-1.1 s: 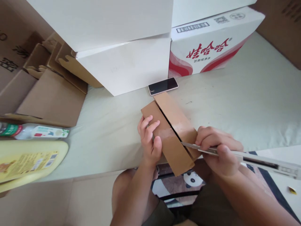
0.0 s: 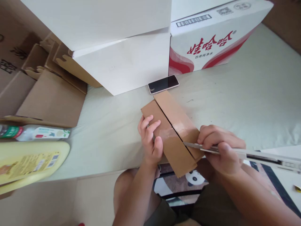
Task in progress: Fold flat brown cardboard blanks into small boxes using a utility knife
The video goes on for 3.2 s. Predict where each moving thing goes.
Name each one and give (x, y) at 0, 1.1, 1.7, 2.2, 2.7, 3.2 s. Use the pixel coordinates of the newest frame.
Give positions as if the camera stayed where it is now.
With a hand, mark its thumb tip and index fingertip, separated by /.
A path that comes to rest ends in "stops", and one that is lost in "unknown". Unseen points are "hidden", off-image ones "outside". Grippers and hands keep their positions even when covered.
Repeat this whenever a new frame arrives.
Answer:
small brown cardboard box: (171, 134) (171, 133) (156, 124) (161, 120) (159, 114) (159, 114)
white utility knife: (245, 155) hidden (193, 125) (192, 109) stops
left hand: (157, 137)/(160, 123) (154, 138)/(157, 123) (136, 128)/(138, 118) (126, 121)/(132, 117) (132, 122)/(128, 117) (132, 120)/(133, 121)

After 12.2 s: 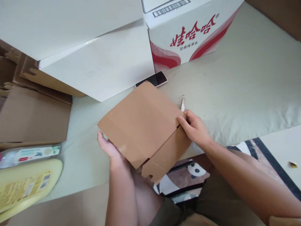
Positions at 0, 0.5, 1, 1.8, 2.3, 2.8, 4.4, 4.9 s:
small brown cardboard box: (145, 131) (141, 125) (141, 119) outside hidden hidden hidden hidden
small brown cardboard box: (47, 80) (47, 80) (47, 80) (47, 80) (47, 80) (47, 80) (138, 126) (144, 130)
left hand: (105, 129)/(118, 125) (107, 125)/(111, 122) (100, 127)/(105, 122) (117, 122)/(122, 136) (114, 123)/(120, 137) (98, 129)/(103, 145) (81, 136)/(106, 133) (110, 132)/(111, 123)
right hand: (178, 117)/(182, 122) (181, 119)/(180, 109) (185, 117)/(180, 115) outside (226, 103)/(225, 96) (140, 114)/(138, 109) unknown

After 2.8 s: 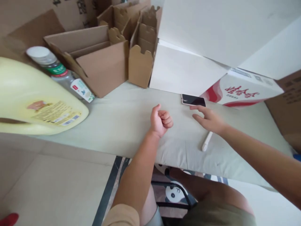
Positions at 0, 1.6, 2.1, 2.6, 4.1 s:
small brown cardboard box: (142, 53) (193, 122) (194, 127) (178, 114) (196, 115)
left hand: (159, 105)/(159, 119) (179, 103)/(178, 111) (179, 112)/(181, 107) (170, 99)/(173, 94) (194, 121)/(198, 113)

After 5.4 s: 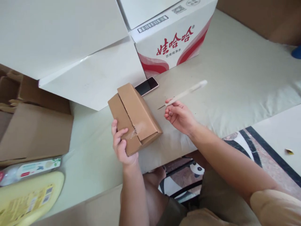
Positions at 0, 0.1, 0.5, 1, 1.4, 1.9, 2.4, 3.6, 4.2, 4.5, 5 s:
white utility knife: (183, 95) (183, 105) (167, 150) (164, 153) (200, 118) (166, 119) (167, 103) stops
right hand: (168, 108)/(166, 103) (169, 105)/(168, 105) (153, 140)/(150, 135) (149, 137)/(145, 138) (199, 104)/(184, 115) (168, 117)/(164, 109) (163, 118)/(160, 116) (163, 123)/(157, 124) (162, 124)/(158, 125) (161, 124)/(158, 125) (160, 124)/(160, 127)

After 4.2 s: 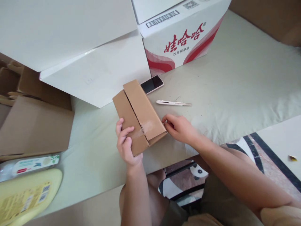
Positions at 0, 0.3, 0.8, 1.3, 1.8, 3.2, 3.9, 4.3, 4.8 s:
small brown cardboard box: (139, 117) (139, 117) (139, 117) (137, 118) (134, 112) (152, 107) (154, 104) (151, 107) (151, 107)
left hand: (127, 139)/(134, 131) (127, 139)/(134, 131) (127, 139)/(134, 131) (123, 137)/(129, 132) (110, 134)/(112, 128) (137, 134)/(120, 121) (142, 132)/(136, 123) (134, 134)/(124, 121) (125, 128)/(128, 126)
right hand: (167, 124)/(162, 125) (166, 124)/(162, 125) (165, 124)/(164, 127) (163, 124)/(161, 125) (162, 125)/(156, 114) (171, 118)/(178, 95) (180, 110)/(178, 109) (181, 109)/(176, 104) (181, 108)/(176, 109)

